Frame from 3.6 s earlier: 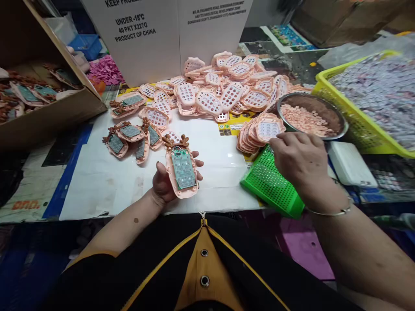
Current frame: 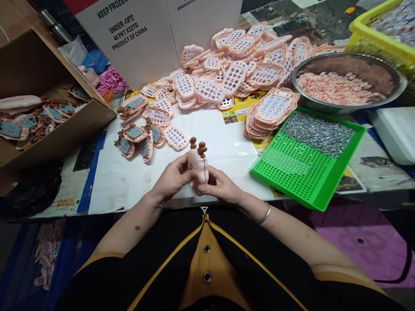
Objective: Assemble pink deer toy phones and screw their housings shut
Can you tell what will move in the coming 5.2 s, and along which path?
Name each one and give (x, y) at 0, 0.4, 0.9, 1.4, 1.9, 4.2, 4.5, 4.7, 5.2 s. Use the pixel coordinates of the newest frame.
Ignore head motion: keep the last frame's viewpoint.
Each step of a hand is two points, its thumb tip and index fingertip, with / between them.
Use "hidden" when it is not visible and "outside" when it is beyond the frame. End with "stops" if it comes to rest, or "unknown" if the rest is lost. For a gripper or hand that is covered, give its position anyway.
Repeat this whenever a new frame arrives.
pink antlered phone housing with circuit board: (196, 168) (192, 175) (192, 172) (204, 169) (203, 163) (277, 182) stops
left hand: (200, 171)/(203, 155) (190, 174)/(188, 164) (193, 175)/(193, 165) (198, 167)/(201, 157) (199, 171)/(197, 160) (298, 178)/(290, 172) (298, 175)/(290, 169) (298, 175)/(288, 168) (300, 178)/(294, 172)
right hand: (197, 190)/(192, 177) (192, 189)/(193, 183) (203, 180)/(196, 164) (206, 175)/(205, 163) (211, 165)/(209, 157) unknown

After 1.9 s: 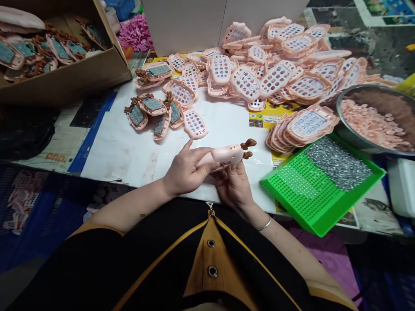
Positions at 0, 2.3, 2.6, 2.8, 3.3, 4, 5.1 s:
pink antlered phone housing with circuit board: (221, 158) (292, 198) (293, 196) (292, 195) (290, 197) (290, 196) (289, 203)
left hand: (217, 165)/(216, 154) (317, 200)/(306, 191) (319, 198)/(306, 189) (317, 197)/(305, 188) (317, 200)/(309, 193) (318, 202)/(309, 193) (315, 212)/(301, 201)

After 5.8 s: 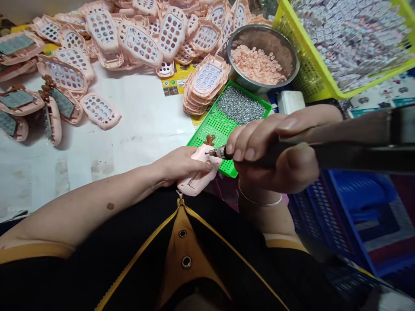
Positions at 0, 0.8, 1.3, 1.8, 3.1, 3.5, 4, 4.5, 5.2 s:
pink antlered phone housing with circuit board: (200, 169) (196, 161) (199, 155) (199, 143) (202, 143) (201, 142) (201, 142) (201, 143) (202, 145)
black electric screwdriver: (327, 149) (340, 154) hidden hidden (329, 198) (334, 152) (327, 141) (332, 136) (309, 218)
left hand: (217, 169)/(211, 164) (210, 158)/(211, 153) (209, 151)/(210, 138) (209, 142)/(209, 133) (214, 141)/(210, 131) (212, 139)/(209, 129) (213, 139)/(209, 130) (213, 138)/(209, 129) (213, 143)/(209, 133)
right hand: (279, 153)/(280, 153) (315, 156)/(305, 147) unknown

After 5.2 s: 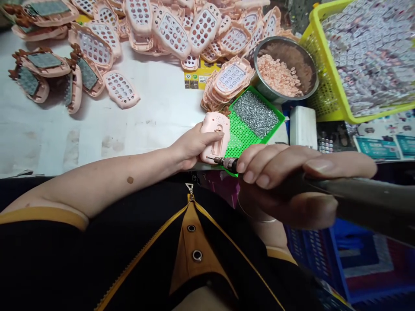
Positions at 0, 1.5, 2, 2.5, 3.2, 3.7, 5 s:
pink antlered phone housing with circuit board: (215, 138) (165, 134) (105, 156) outside hidden hidden hidden
pink antlered phone housing with circuit board: (73, 88) (73, 88) (73, 88) (73, 88) (100, 117) (117, 130) (108, 138)
pink keypad front shell: (232, 77) (232, 77) (232, 77) (232, 77) (232, 77) (230, 81) (143, 130)
black electric screwdriver: (331, 194) (292, 226) stops
left hand: (227, 137)/(224, 128) (170, 143)/(175, 132) (91, 183)/(105, 148) outside (63, 113)/(90, 117) (71, 103)/(116, 106) (41, 95)/(105, 103)

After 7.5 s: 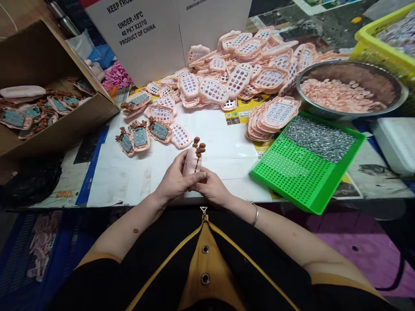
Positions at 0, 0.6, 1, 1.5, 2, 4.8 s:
pink antlered phone housing with circuit board: (191, 165) (188, 174) (183, 173) (197, 170) (202, 163) (272, 182)
left hand: (207, 174)/(199, 148) (185, 163)/(192, 160) (185, 173)/(188, 162) (192, 167)/(193, 158) (203, 173)/(199, 158) (290, 176)/(286, 171)
right hand: (186, 187)/(187, 174) (187, 189)/(187, 189) (185, 190)/(185, 180) (196, 178)/(193, 168) (203, 168)/(199, 164) unknown

